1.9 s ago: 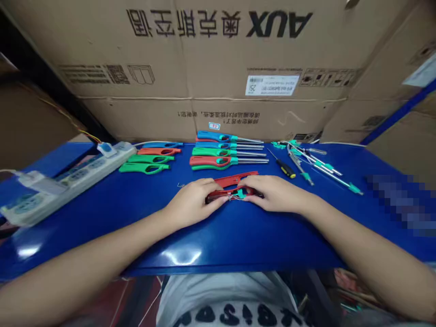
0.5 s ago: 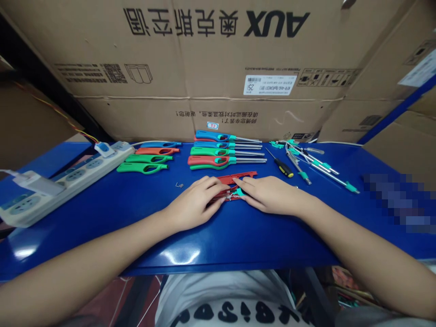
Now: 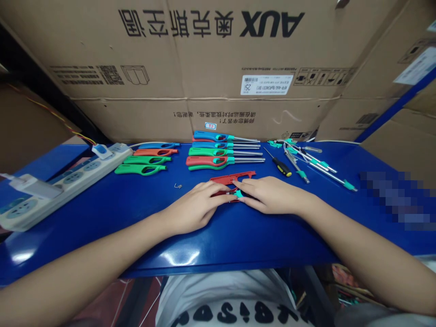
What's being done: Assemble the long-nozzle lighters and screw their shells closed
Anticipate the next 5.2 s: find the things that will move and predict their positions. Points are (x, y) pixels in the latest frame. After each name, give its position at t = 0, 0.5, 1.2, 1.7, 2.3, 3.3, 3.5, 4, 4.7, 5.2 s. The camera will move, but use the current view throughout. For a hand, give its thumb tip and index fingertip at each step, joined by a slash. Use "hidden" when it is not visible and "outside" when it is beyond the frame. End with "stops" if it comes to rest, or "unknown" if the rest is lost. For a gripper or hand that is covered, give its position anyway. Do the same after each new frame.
red lighter shell cover: (232, 178) (232, 178) (232, 178) (232, 178) (232, 178) (232, 178) (232, 178) (231, 179) (231, 187) (229, 195)
left hand: (219, 203)/(239, 200) (216, 206)/(239, 201) (221, 209)/(240, 201) (220, 209)/(241, 202) (223, 207)/(243, 201) (223, 207)/(243, 201) (224, 208)/(241, 203) (224, 206)/(241, 202) (219, 195)/(228, 183) (226, 204)/(228, 192)
right hand: (243, 200)/(233, 185) (248, 199)/(233, 188) (249, 194)/(239, 192) (252, 193)/(241, 191) (249, 198)/(241, 194) (244, 201)/(237, 191) (243, 201)/(237, 191) (251, 182)/(245, 182) (242, 188)/(237, 179) (237, 201)/(229, 191)

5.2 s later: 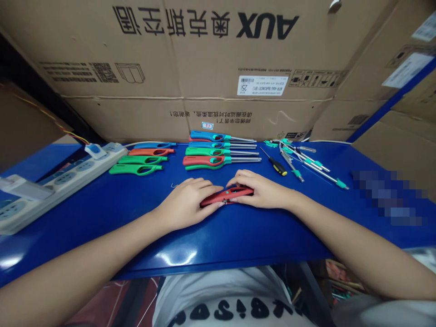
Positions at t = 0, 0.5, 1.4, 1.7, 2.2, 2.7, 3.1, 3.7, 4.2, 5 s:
left hand: (222, 203)/(225, 191) (222, 205)/(223, 194) (222, 207)/(223, 196) (223, 206)/(224, 196) (224, 207)/(224, 196) (223, 206)/(224, 196) (223, 207)/(224, 197) (224, 209)/(223, 196) (223, 210)/(221, 199) (213, 206)/(222, 194)
right hand: (233, 201)/(226, 190) (235, 205)/(228, 192) (237, 205)/(233, 194) (238, 204)/(234, 194) (238, 205)/(235, 194) (239, 205)/(234, 193) (238, 205)/(236, 194) (239, 205)/(236, 194) (239, 206)/(237, 194) (242, 201)/(237, 194)

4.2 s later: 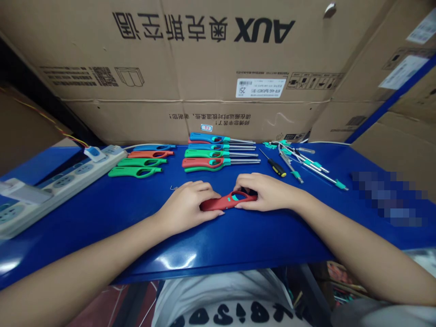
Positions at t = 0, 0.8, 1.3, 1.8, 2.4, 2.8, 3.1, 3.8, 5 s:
red long-nozzle lighter body: (231, 202) (230, 200) (229, 196) (229, 195) (229, 196) (227, 199) (228, 200) (229, 190) (230, 186)
red lighter shell cover: (226, 201) (226, 197) (225, 194) (225, 193) (224, 194) (222, 197) (223, 199) (224, 189) (224, 186)
left hand: (222, 212)/(221, 201) (212, 209)/(222, 196) (223, 203)/(218, 204) (223, 201)/(215, 204) (223, 204)/(224, 194) (224, 206)/(225, 199) (224, 204)/(221, 206) (215, 190)/(217, 191) (218, 194)/(217, 184)
right hand: (238, 208)/(236, 196) (242, 203)/(236, 196) (238, 200)/(239, 197) (236, 199)/(240, 196) (238, 191)/(238, 193) (237, 198)/(233, 197) (234, 206)/(236, 202) (242, 192)/(240, 192) (251, 182)/(247, 183)

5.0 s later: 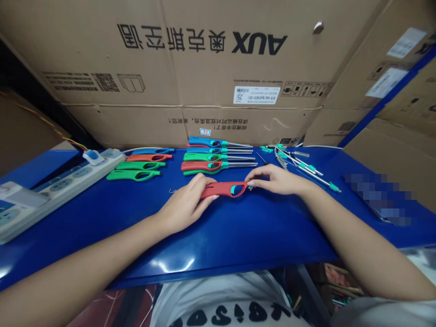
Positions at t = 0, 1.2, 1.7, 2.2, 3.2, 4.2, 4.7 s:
red long-nozzle lighter body: (228, 189) (230, 188) (233, 193) (229, 184) (232, 198) (238, 205) (237, 211)
red lighter shell cover: (223, 189) (222, 189) (226, 193) (222, 185) (226, 198) (236, 205) (237, 210)
black and yellow screwdriver: (264, 162) (264, 162) (264, 162) (264, 162) (264, 162) (272, 148) (193, 174)
left hand: (217, 196)/(216, 186) (216, 193)/(214, 187) (221, 199)/(218, 192) (216, 192)/(214, 184) (222, 207)/(220, 199) (219, 215)/(228, 203) (223, 222)/(231, 210)
right hand: (249, 184)/(245, 186) (246, 184)/(246, 189) (259, 161)/(264, 165) (250, 183)/(247, 183) (248, 194)/(251, 190) (272, 148)/(272, 143) (198, 177)/(194, 171)

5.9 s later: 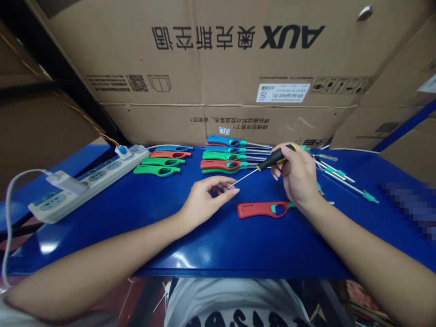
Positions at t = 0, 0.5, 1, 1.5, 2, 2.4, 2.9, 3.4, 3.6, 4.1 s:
red long-nozzle lighter body: (268, 210) (268, 210) (268, 210) (268, 210) (268, 210) (266, 209) (261, 208) (257, 208) stops
red lighter shell cover: (262, 210) (262, 210) (262, 210) (262, 210) (262, 210) (261, 208) (258, 208) (254, 209) stops
black and yellow screwdriver: (272, 159) (274, 160) (274, 159) (267, 175) (258, 182) (267, 171) (262, 176) (251, 175) (258, 180) (261, 185)
tiny metal screw: (227, 187) (228, 186) (230, 188) (243, 211) (246, 215) (246, 206) stops
left hand: (238, 191)/(237, 183) (235, 188)/(236, 189) (236, 190)/(238, 191) (248, 217)/(246, 221) (251, 222)/(248, 226) (247, 217)/(247, 195) (245, 220)/(252, 203) (246, 221)/(251, 207) (246, 220)/(249, 208) (246, 220)/(246, 211)
right hand: (281, 145)/(274, 153) (282, 146)/(276, 153) (282, 148)/(275, 153) (267, 170)/(259, 162) (254, 187)/(248, 151) (256, 174)/(265, 147) (251, 181)/(258, 154) (250, 186)/(243, 154) (244, 188)/(249, 160) (250, 190)/(248, 165)

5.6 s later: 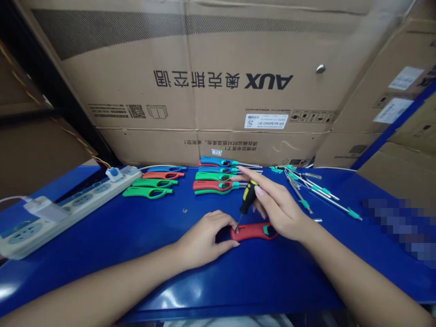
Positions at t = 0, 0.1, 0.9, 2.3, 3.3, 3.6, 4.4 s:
black and yellow screwdriver: (248, 197) (249, 198) (254, 205) (251, 206) (251, 203) (247, 202) (249, 207)
right hand: (256, 190)/(237, 174) (252, 191)/(237, 176) (242, 206)/(244, 194) (258, 197)/(235, 185) (243, 203)/(237, 184) (241, 204)/(237, 191) (239, 212)/(235, 204)

